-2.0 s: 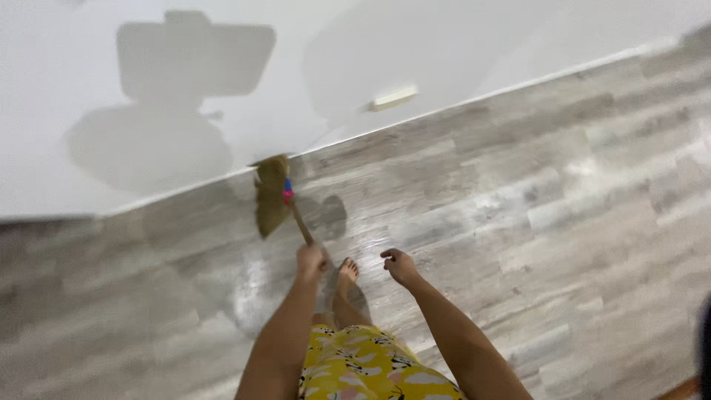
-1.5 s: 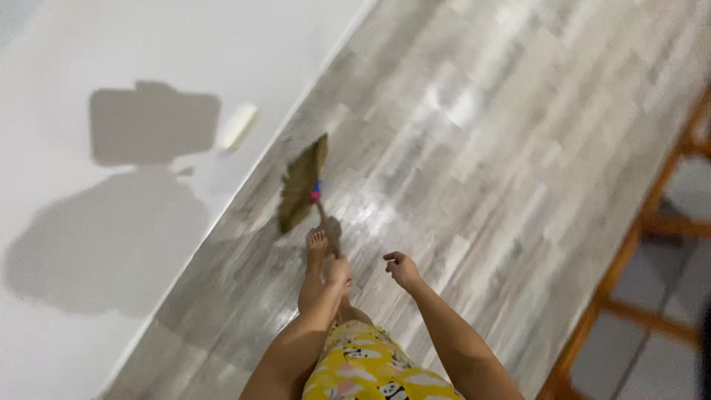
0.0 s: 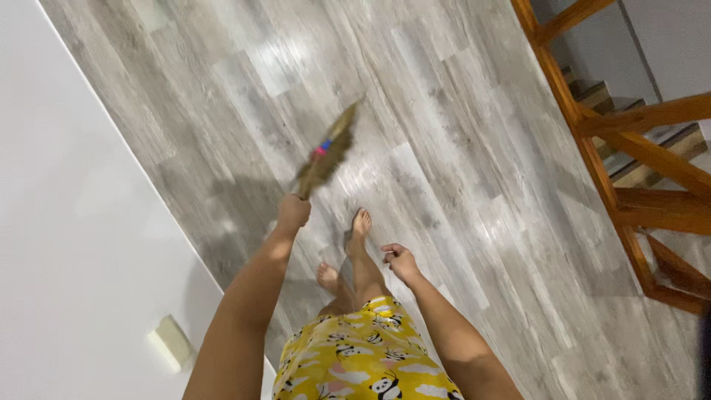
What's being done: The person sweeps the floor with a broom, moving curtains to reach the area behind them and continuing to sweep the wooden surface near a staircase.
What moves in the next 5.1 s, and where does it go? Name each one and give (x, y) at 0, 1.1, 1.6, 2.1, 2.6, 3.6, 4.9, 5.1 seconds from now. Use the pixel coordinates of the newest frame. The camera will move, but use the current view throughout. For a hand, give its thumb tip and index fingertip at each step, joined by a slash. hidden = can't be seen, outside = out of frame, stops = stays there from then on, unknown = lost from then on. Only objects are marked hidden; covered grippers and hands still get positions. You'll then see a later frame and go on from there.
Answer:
grass broom with pink and blue binding: (320, 152) (428, 126) outside (468, 121) (500, 49) (538, 89) outside outside
left hand: (308, 203)/(308, 209) (380, 153)/(380, 161) (316, 61)/(313, 65) (419, 147)/(416, 156) (454, 74)/(456, 79) (528, 85)/(525, 88) outside outside
right hand: (386, 253)/(381, 245) (437, 189)/(433, 183) (412, 119)/(408, 112) (463, 102)/(458, 98) (514, 110)/(509, 106) (540, 68)/(536, 64) outside outside

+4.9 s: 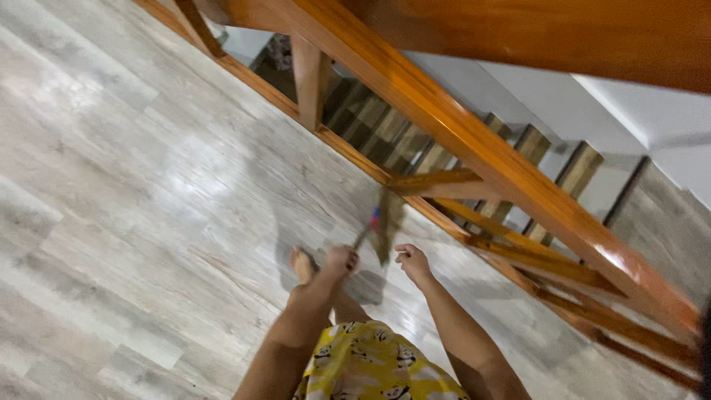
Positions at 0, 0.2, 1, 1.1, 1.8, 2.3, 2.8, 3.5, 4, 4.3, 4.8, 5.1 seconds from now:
grass broom with pink and blue binding: (374, 222) (319, 181) (153, 150) (184, 110) (58, 181) (110, 280) (172, 348) outside (39, 348) outside outside outside
left hand: (360, 246)/(365, 249) (304, 205)/(306, 205) (207, 202)/(214, 204) (222, 179)/(224, 182) (130, 205)/(139, 203) (217, 272)/(220, 268) (168, 302)/(167, 292) outside (118, 312)/(124, 302) (143, 368)/(142, 362) outside (6, 335)/(7, 326)
right hand: (397, 250)/(393, 247) (380, 235)/(375, 230) (263, 161)/(256, 159) (257, 151)/(251, 149) (194, 123)/(187, 127) (153, 170)/(153, 174) (130, 199)/(130, 206) (18, 154)/(23, 159) (8, 214)/(15, 220) (5, 260)/(14, 265) outside/(1, 272) outside

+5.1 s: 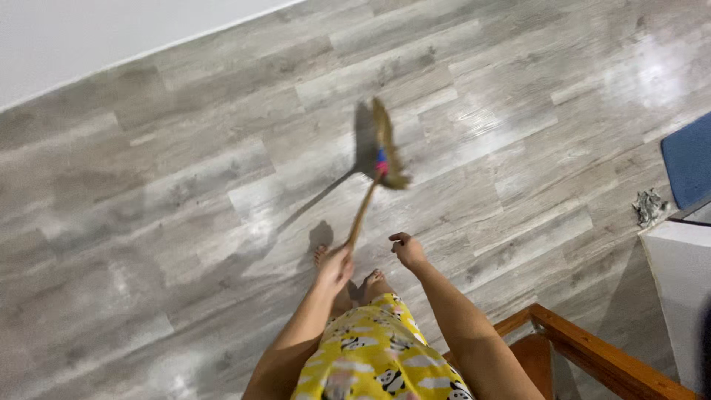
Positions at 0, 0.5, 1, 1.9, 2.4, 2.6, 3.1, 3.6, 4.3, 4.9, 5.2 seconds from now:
grass broom with pink and blue binding: (382, 167) (156, 246) (333, 118) (119, 110) outside outside outside (450, 4) outside (442, 32) (397, 72)
left hand: (345, 251)/(351, 250) (200, 279)/(213, 283) (355, 174)/(362, 178) (153, 139)/(151, 142) (290, 47)/(288, 49) (333, 41)/(334, 50) (303, 4)/(300, 14) (411, 36)/(411, 42) outside outside (402, 44)/(393, 43)
right hand: (394, 243)/(388, 235) (355, 206)/(349, 200) (382, 162)/(377, 157) (304, 95)/(299, 93) (332, 71)/(327, 70) (360, 60)/(356, 60) (406, 50)/(403, 47) (428, 77)/(425, 75) (443, 29)/(442, 28) (433, 58)/(432, 60) (417, 83)/(419, 85)

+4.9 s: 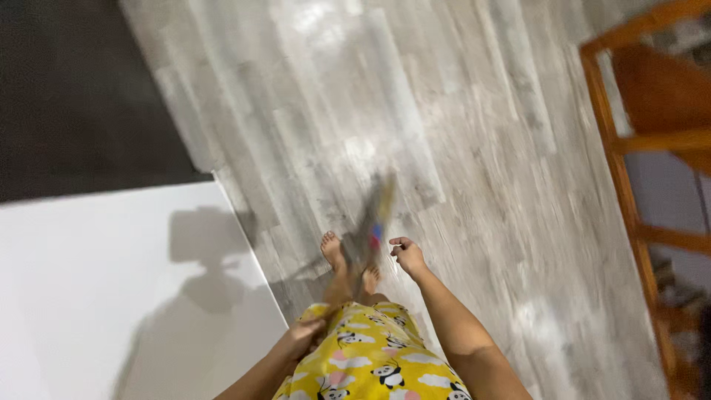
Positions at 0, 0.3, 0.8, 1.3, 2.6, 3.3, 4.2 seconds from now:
grass broom with pink and blue binding: (374, 241) (417, 292) (373, 146) (394, 107) (423, 11) (597, 179) (572, 9)
left hand: (325, 316)/(332, 318) (388, 283)/(387, 290) (336, 174)/(333, 184) (376, 209)/(372, 206) (402, 72)/(404, 78) (563, 171)/(563, 172) (551, 76)/(546, 87)
right hand: (394, 246)/(389, 239) (415, 260)/(412, 251) (424, 245)/(419, 237) (457, 202)/(451, 193) (502, 123)/(497, 116) (590, 152)/(584, 147) (620, 85)/(614, 83)

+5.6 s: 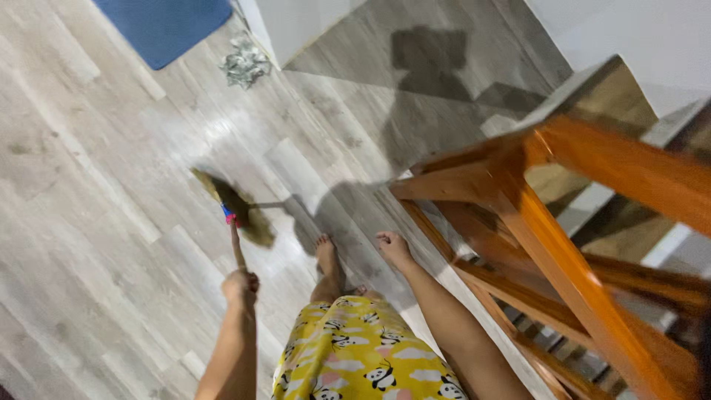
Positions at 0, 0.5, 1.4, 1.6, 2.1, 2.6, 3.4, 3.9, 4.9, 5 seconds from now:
grass broom with pink and blue binding: (231, 219) (281, 133) (331, 15) outside outside outside outside outside (561, 36) (558, 37)
left hand: (244, 263)/(248, 267) (283, 204)/(287, 210) (347, 57)/(348, 61) (361, 30)/(363, 37) outside outside outside outside outside outside
right hand: (380, 239)/(376, 233) (360, 172)/(358, 169) (375, 30)/(378, 33) outside/(426, 2) outside outside outside (579, 1)/(573, 1) outside outside

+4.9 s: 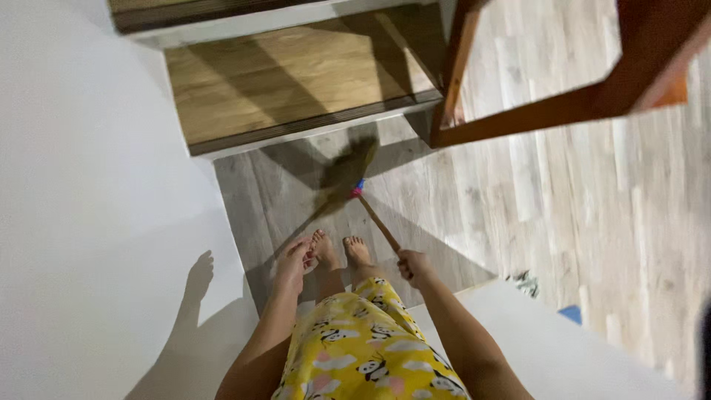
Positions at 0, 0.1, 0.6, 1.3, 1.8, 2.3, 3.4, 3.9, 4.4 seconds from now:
grass broom with pink and blue binding: (357, 192) (358, 193) (330, 180) (438, 188) (403, 182) (528, 198) (463, 170) (460, 158) (529, 205)
left hand: (305, 242)/(312, 242) (310, 238)/(316, 237) (327, 244)/(330, 240) (383, 234)/(385, 232) (386, 235)/(388, 233) (424, 216)/(425, 215) (428, 175)/(429, 178) (427, 173)/(428, 175) (446, 190)/(446, 194)
right hand: (396, 248)/(398, 256) (391, 263)/(391, 266) (371, 225)/(371, 233) (455, 254)/(454, 260) (434, 238)/(431, 246) (517, 260)/(513, 261) (443, 257)/(434, 255) (449, 221)/(445, 223) (469, 256)/(470, 255)

